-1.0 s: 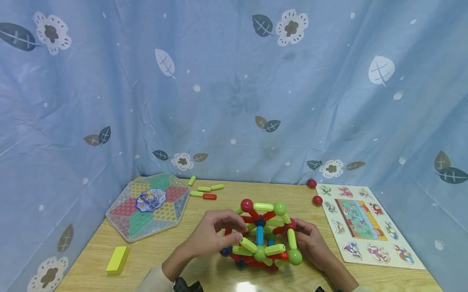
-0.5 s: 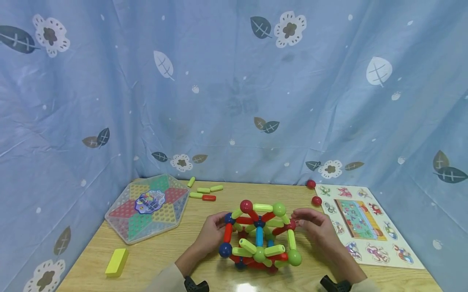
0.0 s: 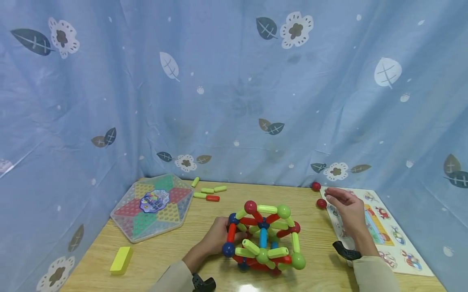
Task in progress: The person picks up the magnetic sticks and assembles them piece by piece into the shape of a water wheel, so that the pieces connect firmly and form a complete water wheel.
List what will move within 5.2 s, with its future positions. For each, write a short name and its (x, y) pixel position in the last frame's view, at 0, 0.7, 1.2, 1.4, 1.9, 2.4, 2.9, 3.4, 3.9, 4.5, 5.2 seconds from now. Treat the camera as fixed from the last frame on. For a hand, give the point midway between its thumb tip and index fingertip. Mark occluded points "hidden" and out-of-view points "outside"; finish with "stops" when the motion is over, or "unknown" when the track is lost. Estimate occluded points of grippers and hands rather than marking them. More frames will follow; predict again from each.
red magnetic ball: (321, 204) (317, 200) (297, 217) (291, 234) (290, 239) (294, 241) stops
red magnetic ball: (316, 187) (316, 187) (316, 187) (316, 187) (316, 187) (316, 187) (316, 187) (316, 185) (308, 176) (248, 226) (241, 236)
lime green magnetic stick: (278, 253) (278, 250) (276, 243) stops
right hand: (330, 194) (317, 199) (301, 216) (294, 233) (293, 239) (326, 199) (327, 179) (317, 183) (311, 174) (246, 224) (237, 236)

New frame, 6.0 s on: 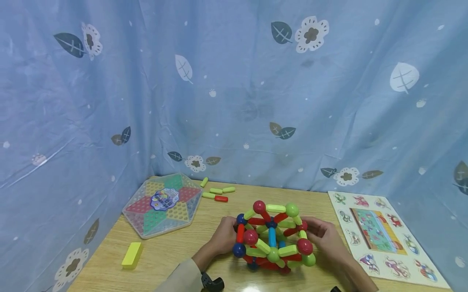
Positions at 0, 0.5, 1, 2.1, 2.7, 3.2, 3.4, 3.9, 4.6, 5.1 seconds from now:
red magnetic ball: (251, 238) (251, 238) (251, 238) (251, 238) (251, 238) (255, 243) (256, 244) (265, 239) (260, 238) (260, 238)
red magnetic stick: (222, 199) (222, 199) hidden (230, 206) (241, 235) (244, 242) (245, 242) (252, 247) stops
left hand: (252, 236) (252, 237) (227, 207) (235, 208) (243, 230) (253, 246) (254, 249) (259, 251) (255, 248) (254, 249)
right hand: (299, 227) (288, 237) (288, 237) (287, 238) (320, 222) (263, 254) (264, 256) (269, 253) (283, 235) (316, 236)

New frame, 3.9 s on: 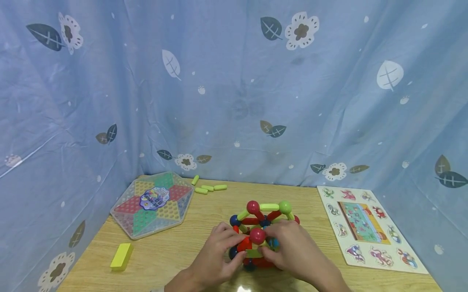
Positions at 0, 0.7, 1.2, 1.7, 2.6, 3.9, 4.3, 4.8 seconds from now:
red magnetic ball: (300, 244) (300, 244) (300, 244) (313, 235) (319, 233) (297, 243) stops
lime green magnetic stick: (282, 245) (282, 245) (282, 245) (298, 233) (300, 236) (282, 248) stops
left hand: (251, 248) (247, 245) (247, 246) (246, 246) (247, 246) (245, 245) (239, 241) (206, 195)
right hand: (261, 250) (274, 232) (306, 231) (300, 236) (307, 235) (293, 246) (316, 236) (317, 233)

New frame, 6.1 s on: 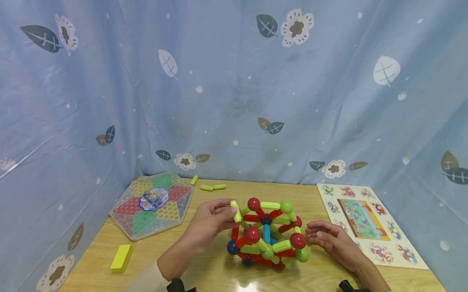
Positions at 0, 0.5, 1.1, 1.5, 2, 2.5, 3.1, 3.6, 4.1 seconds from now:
lime green magnetic stick: (235, 211) (249, 217) (256, 225) stops
lime green magnetic stick: (207, 187) (207, 187) (207, 187) (207, 187) (207, 187) (208, 187) (211, 191) (218, 193) (231, 200)
lime green magnetic stick: (219, 187) (219, 187) (219, 187) (219, 187) (219, 187) (219, 187) (220, 188) (223, 187) (241, 199)
left hand: (236, 207) (251, 215) (262, 224) (259, 223) (216, 201) (210, 187) (211, 193) (222, 191) (240, 201)
right hand: (315, 231) (315, 231) (315, 231) (313, 232) (294, 244) (288, 247) (288, 246) (289, 247) (292, 242)

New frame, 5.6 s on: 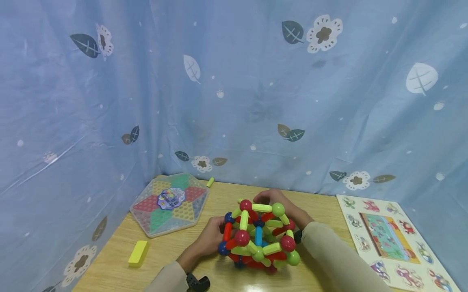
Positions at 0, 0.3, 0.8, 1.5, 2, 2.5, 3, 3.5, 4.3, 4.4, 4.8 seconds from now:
red magnetic ball: (287, 243) (287, 243) (287, 243) (290, 248) (286, 246) (278, 245) stops
lime green magnetic stick: hidden hidden hidden (300, 239) (295, 251) (289, 256) stops
left hand: (240, 233) (242, 236) (240, 233) (291, 238) (294, 252) (288, 254) (289, 254) (224, 215) (239, 235) stops
right hand: (256, 208) (258, 210) (279, 208) (303, 237) (296, 249) (288, 258) (288, 259) (302, 226) (260, 201) (256, 202) (258, 209)

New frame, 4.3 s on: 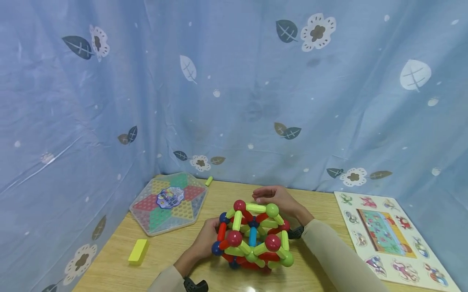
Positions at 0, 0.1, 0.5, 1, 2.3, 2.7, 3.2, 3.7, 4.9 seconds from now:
magnetic stick-and-ball water wheel: (253, 236) (253, 236) (253, 236) (253, 236) (253, 236) (253, 237) (253, 237) (253, 237) (262, 239)
red magnetic ball: (273, 243) (273, 243) (273, 243) (273, 243) (273, 243) (273, 243) (273, 243) (273, 243) (284, 247)
red magnetic ball: (234, 238) (234, 238) (234, 238) (234, 238) (234, 238) (234, 238) (234, 238) (234, 238) (245, 240)
red magnetic stick: (224, 244) (224, 244) (224, 244) (224, 244) (224, 244) (224, 244) (224, 244) (224, 244) (234, 246)
lime green magnetic stick: (237, 221) (237, 221) (237, 221) (237, 221) (237, 221) (237, 221) (237, 221) (237, 221) (247, 224)
lime green magnetic stick: hidden hidden hidden (287, 202) (273, 226) (272, 226) (273, 227) (272, 226) (283, 227)
lime green magnetic stick: (282, 253) (282, 253) (282, 253) (282, 253) (282, 253) (282, 253) (282, 253) (282, 253) (293, 257)
lime green magnetic stick: (260, 250) (260, 250) (260, 250) (260, 250) (260, 250) (260, 250) (260, 250) (260, 250) (269, 254)
right hand: (257, 199) (254, 200) (256, 207) (287, 201) (274, 224) (274, 224) (275, 224) (278, 226) (280, 239)

